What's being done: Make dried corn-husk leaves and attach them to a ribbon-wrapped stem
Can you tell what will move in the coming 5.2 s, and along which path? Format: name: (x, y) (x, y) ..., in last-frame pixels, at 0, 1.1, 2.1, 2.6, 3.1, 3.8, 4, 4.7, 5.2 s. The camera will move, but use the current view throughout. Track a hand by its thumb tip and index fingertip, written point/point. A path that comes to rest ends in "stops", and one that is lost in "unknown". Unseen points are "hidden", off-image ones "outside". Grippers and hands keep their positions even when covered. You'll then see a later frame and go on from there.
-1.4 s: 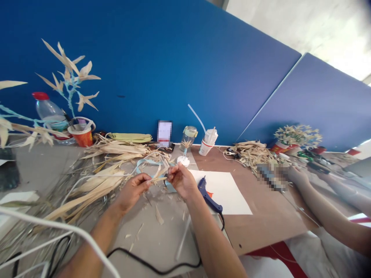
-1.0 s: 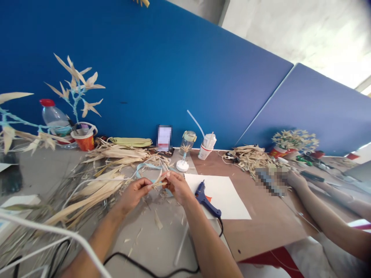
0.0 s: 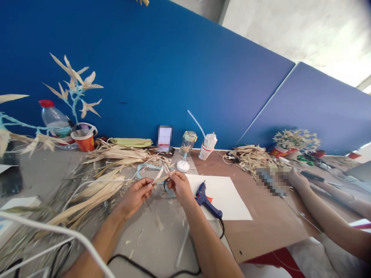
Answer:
small corn-husk leaf: (158, 178) (160, 178) (136, 171) (142, 173) (143, 172) (147, 175) (148, 175) (141, 174) (139, 173)
thin wooden stem stick: hidden hidden hidden (169, 178) (161, 174) (157, 199) stops
left hand: (154, 184)/(154, 184) (154, 183)/(152, 186) (135, 173)/(132, 175) (143, 177)/(141, 177) (143, 176)/(141, 177) (146, 179)/(145, 179) (145, 179)/(146, 179) (138, 178)/(139, 176) (137, 177)/(137, 175)
right hand: (170, 174)/(168, 177) (170, 173)/(165, 174) (169, 177)/(165, 175) (176, 175)/(175, 175) (167, 184)/(164, 179) (168, 185)/(172, 176) (172, 182)/(171, 176) (167, 193)/(158, 185) (166, 197)/(159, 193)

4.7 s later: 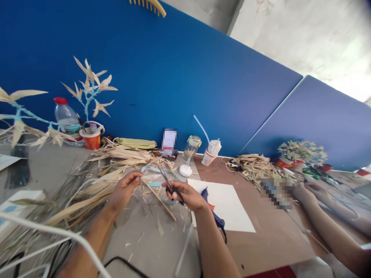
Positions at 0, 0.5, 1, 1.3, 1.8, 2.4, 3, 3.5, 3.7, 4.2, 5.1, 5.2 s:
black-handled scissors: (169, 187) (168, 189) (168, 191) (168, 192) (167, 193) (167, 194) (173, 179) (172, 185) stops
right hand: (171, 196)/(162, 187) (170, 200)/(162, 195) (168, 203)/(163, 199) (168, 204)/(163, 199) (168, 206)/(164, 201) (168, 205)/(164, 200) (172, 185)/(174, 175) (174, 187)/(175, 180) (174, 182)/(174, 178) (172, 181)/(169, 178) stops

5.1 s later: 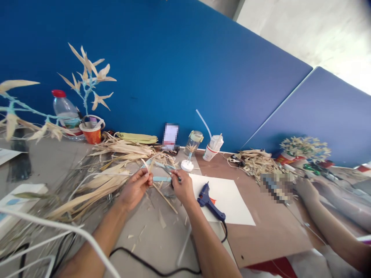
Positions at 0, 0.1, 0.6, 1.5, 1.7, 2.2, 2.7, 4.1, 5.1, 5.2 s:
small corn-husk leaf: (148, 165) (146, 164) (143, 162) (148, 164) (151, 166) (155, 168) (154, 171) (147, 171) (145, 173) (145, 174)
thin wooden stem stick: (164, 196) (164, 196) (164, 196) (164, 196) (168, 178) (166, 181) (166, 182) (165, 185) (163, 170) (161, 173)
left hand: (150, 174)/(148, 174) (149, 173)/(147, 172) (145, 171)/(144, 169) (149, 173)/(148, 173) (152, 175)/(151, 175) (155, 176)/(157, 176) (160, 179)/(156, 184) (154, 176)/(152, 180) stops
right hand: (173, 174)/(168, 173) (174, 174)/(169, 173) (177, 176)/(171, 174) (167, 179)/(164, 180) (180, 172)/(175, 173) (177, 175)/(171, 177) (167, 175)/(168, 173) (182, 174)/(178, 174) (168, 175)/(164, 182) (166, 180)/(161, 182)

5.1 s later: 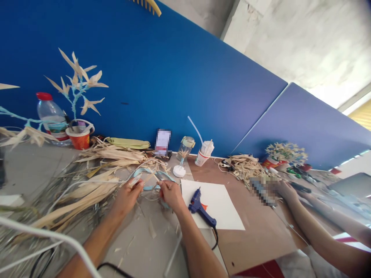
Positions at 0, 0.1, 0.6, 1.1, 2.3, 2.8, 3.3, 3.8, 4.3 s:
small corn-husk leaf: (136, 181) (137, 182) (145, 186) (147, 193) (145, 190) (145, 198) (140, 188) (146, 190) (146, 176)
thin wooden stem stick: (155, 177) (152, 180) (148, 181) (152, 185) (148, 183) (157, 183) (157, 182) (157, 180) hidden
left hand: (143, 182)/(143, 187) (144, 183)/(144, 189) (151, 186)/(150, 191) (151, 191)/(149, 195) (150, 186)/(149, 191) (149, 190)/(147, 196) (145, 185)/(145, 187) (153, 188)/(151, 191) (149, 186)/(154, 184)
right hand: (160, 182)/(156, 189) (158, 187)/(153, 189) (153, 184)/(154, 197) (155, 183)/(158, 198) (152, 182)/(153, 199) (160, 181)/(166, 197) (166, 177)/(165, 177) (154, 183)/(151, 186) (166, 179)/(164, 182)

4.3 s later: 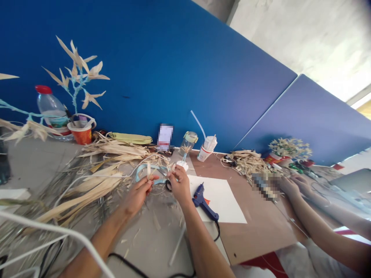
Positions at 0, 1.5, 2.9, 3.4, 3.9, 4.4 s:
small corn-husk leaf: (149, 171) (163, 176) (166, 173) (164, 174) stops
left hand: (153, 181)/(157, 179) (158, 184)/(158, 188) (158, 186)/(155, 179) (161, 187)/(159, 182) (160, 186)/(159, 182) (161, 187)/(160, 185)
right hand: (170, 173)/(168, 177) (161, 178)/(160, 183) (165, 175)/(166, 183) stops

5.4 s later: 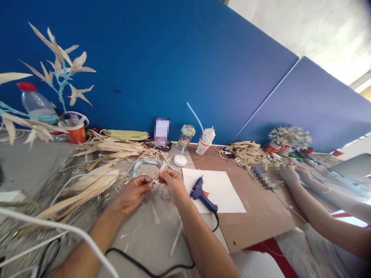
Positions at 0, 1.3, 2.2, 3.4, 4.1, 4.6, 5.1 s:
small corn-husk leaf: (159, 173) (153, 172) (155, 209) (150, 180) (142, 176) stops
thin wooden stem stick: hidden (168, 172) (166, 201) hidden (168, 183) (168, 183) (167, 176)
left hand: (156, 185)/(152, 183) (150, 181)/(147, 180) (156, 206)/(152, 206) (147, 175)/(147, 177) (143, 175)/(139, 174) (144, 176)/(141, 178) (145, 176)/(141, 178)
right hand: (159, 172)/(159, 177) (172, 166)/(168, 162) (156, 194)/(157, 196) (151, 182)/(155, 185) (179, 163)/(176, 162) (174, 175)/(170, 173) (165, 178)/(166, 176)

